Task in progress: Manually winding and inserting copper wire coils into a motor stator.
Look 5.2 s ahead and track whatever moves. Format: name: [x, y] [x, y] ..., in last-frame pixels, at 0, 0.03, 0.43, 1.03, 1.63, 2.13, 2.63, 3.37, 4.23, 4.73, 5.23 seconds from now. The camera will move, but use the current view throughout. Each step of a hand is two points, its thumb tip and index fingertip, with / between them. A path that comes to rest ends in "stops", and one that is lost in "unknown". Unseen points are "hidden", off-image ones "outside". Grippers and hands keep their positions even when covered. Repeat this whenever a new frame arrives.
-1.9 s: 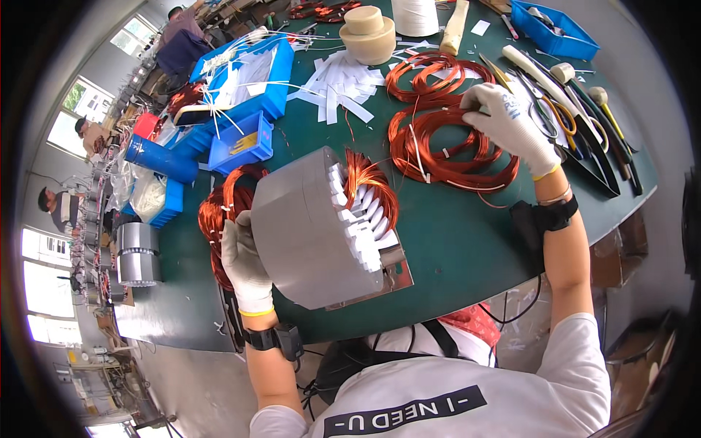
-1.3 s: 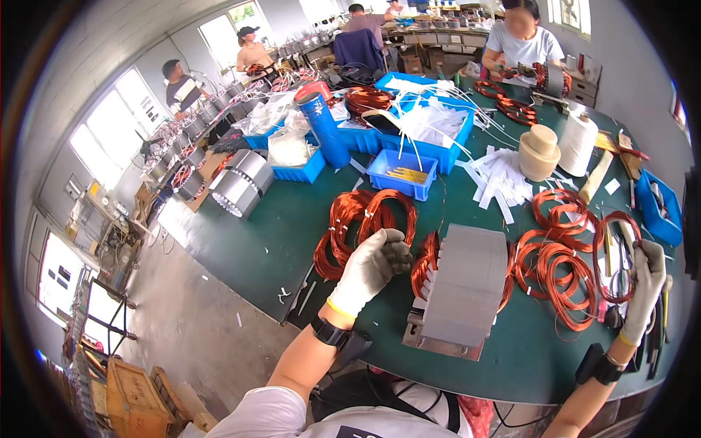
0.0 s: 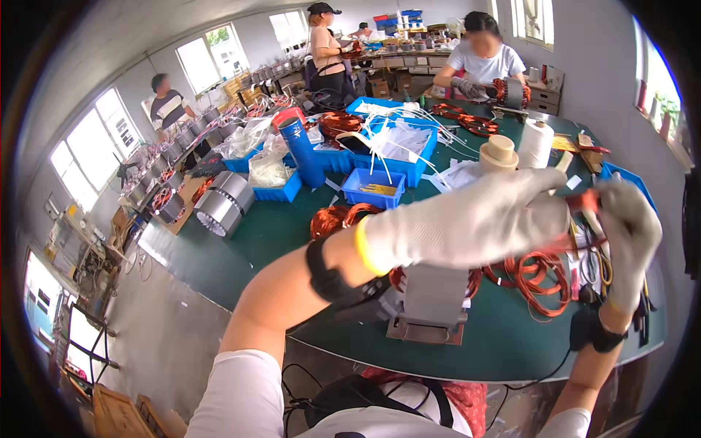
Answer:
copper wire coil: [580, 219] [576, 212] [567, 175] [582, 175] [543, 176] [538, 198] [537, 199] [536, 197] [482, 274] [479, 268] [502, 273]
left hand: [561, 225]/[558, 211] [565, 215]/[557, 216] [554, 125]/[550, 160] [556, 99]/[556, 137] [497, 80]/[523, 135] [502, 119]/[482, 171] [483, 120]/[469, 171] [483, 127]/[460, 184] [415, 269]/[413, 317] [409, 258]/[410, 308] [435, 258]/[430, 314]
right hand: [607, 218]/[612, 216] [603, 210]/[608, 205] [550, 260]/[550, 246] [493, 235]/[488, 232] [479, 238]/[475, 224] [584, 197]/[590, 198] [599, 209]/[593, 200] [586, 267]/[566, 276] [494, 267]/[478, 263] [501, 291]/[481, 288] [462, 340]/[470, 313]

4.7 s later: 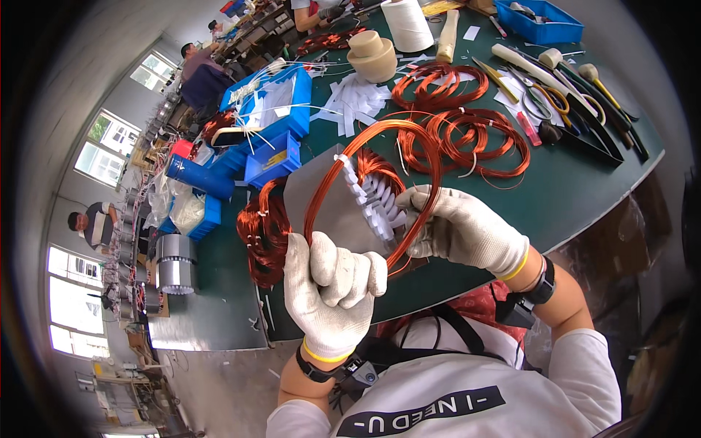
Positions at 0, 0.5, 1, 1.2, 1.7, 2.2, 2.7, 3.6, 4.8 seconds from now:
copper wire coil: [372, 192] [395, 184] [389, 161] [383, 131] [389, 123] [402, 116] [411, 111] [511, 148] [361, 208]
left hand: [279, 235]/[311, 284] [294, 223]/[327, 283] [285, 159]/[318, 227] [332, 162]/[336, 163] [337, 125]/[320, 59] [371, 150]/[366, 105] [229, 211]/[225, 189] [374, 179]/[390, 176] [279, 265]/[280, 249]
right hand: [426, 195]/[403, 204] [413, 272]/[394, 245] [397, 248]/[388, 233] [389, 222]/[369, 199] [369, 201]/[361, 182] [386, 175]/[401, 72] [425, 144]/[434, 61] [453, 159]/[452, 109] [398, 221]/[392, 149]

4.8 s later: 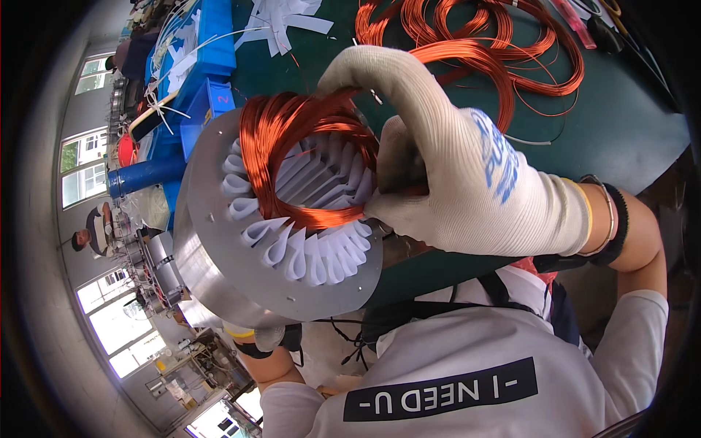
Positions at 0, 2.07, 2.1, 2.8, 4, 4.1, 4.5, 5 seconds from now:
copper wire coil: [318, 164] [310, 169] [309, 165] [323, 173] [367, 162] [365, 160] [386, 145] [275, 194]
left hand: [244, 263]/[241, 234] [261, 222]/[258, 201] [260, 221]/[258, 200] [264, 220]/[261, 200] [246, 242]/[247, 212] [243, 248]/[251, 215] [256, 241]/[237, 223] [261, 206]/[233, 204]
right hand: [377, 193]/[328, 68] [378, 106]/[331, 46] [376, 106]/[331, 46] [426, 167]/[431, 178] [407, 181]/[422, 179] [404, 188]/[423, 184] [432, 172]/[457, 128] [372, 114]/[359, 87]

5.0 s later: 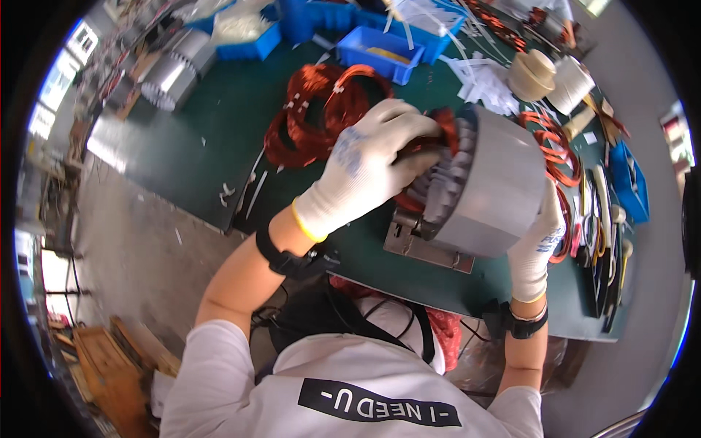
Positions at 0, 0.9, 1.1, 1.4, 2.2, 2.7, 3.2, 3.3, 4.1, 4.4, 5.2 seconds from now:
grey metal motor stator: [487, 181] [487, 181] [487, 181] [487, 181] [487, 181] [474, 172] [485, 167] [481, 165] [490, 167] stops
copper wire coil: [429, 159] [446, 144] [425, 152] [408, 158] [466, 180] [465, 187] [454, 157] stops
left hand: [423, 154]/[431, 134] [431, 144]/[430, 135] [371, 166]/[382, 148] [377, 166]/[388, 155] [377, 101]/[417, 121] [409, 87]/[434, 116] [411, 55]/[451, 96] [427, 57]/[459, 110] [386, 86]/[401, 98] [385, 80]/[399, 88] [446, 344]/[478, 320]
right hand: [512, 193]/[524, 182] [522, 189]/[536, 177] [529, 209]/[537, 208] [507, 212]/[509, 213] [493, 212]/[500, 199] [510, 136]/[475, 145] [531, 133]/[489, 132] [530, 122]/[484, 126] [500, 112]/[484, 96] [506, 129]/[491, 106] [498, 342]/[511, 318]

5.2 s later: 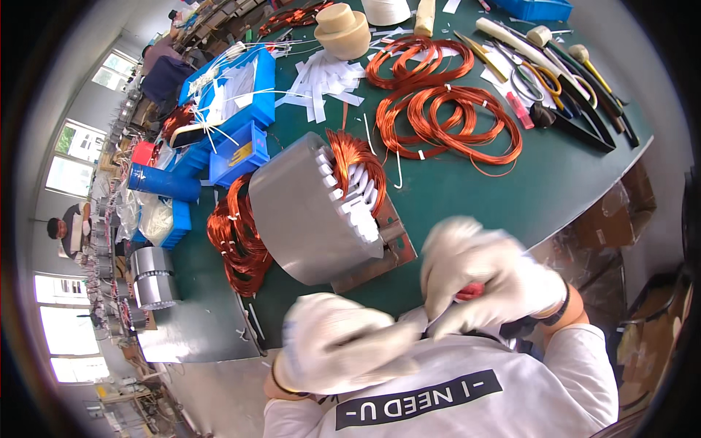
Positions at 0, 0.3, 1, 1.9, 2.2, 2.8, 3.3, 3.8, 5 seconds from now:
copper wire coil: [475, 126] [475, 126] [475, 126] [475, 126] [475, 126] [475, 126] [475, 126] [446, 103] [450, 117]
white insulation paper strip: [414, 321] [411, 329] [378, 207] [384, 202] [381, 202] [368, 204] [374, 214] stops
right hand: [443, 335]/[447, 301] [418, 362]/[396, 317] [390, 207]/[383, 202] [385, 225]/[378, 218] [385, 221]/[380, 216] [380, 228]/[371, 225] [471, 94]/[468, 80] [453, 81]/[442, 69] [442, 98]/[429, 76]

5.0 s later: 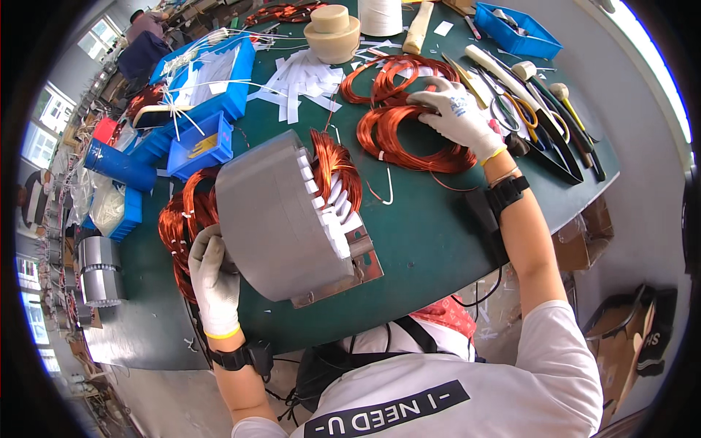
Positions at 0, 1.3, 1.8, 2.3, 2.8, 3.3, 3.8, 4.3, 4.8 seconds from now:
grey metal motor stator: [283, 216] [283, 216] [283, 216] [279, 220] [276, 218] [273, 215] [302, 205] [296, 210] [296, 210]
copper wire coil: [337, 175] [337, 175] [337, 175] [321, 166] [327, 179] [330, 177] [262, 216] stops
copper wire coil: [427, 137] [436, 77] [422, 100] [426, 105] stops
left hand: [214, 239]/[221, 225] [219, 236]/[231, 223] [221, 236]/[234, 222] [309, 305]/[266, 253] [223, 263]/[202, 237] [256, 251]/[248, 230] [253, 218]/[271, 242] [271, 239]/[272, 271] [265, 238]/[271, 271]
right hand: [423, 117]/[414, 93] [440, 42]/[417, 27] [418, 79]/[397, 66] [340, 184]/[364, 170] [340, 194]/[359, 187] [339, 195]/[351, 180] [355, 180]/[371, 178] [386, 188]/[391, 181] [378, 184]/[401, 190]

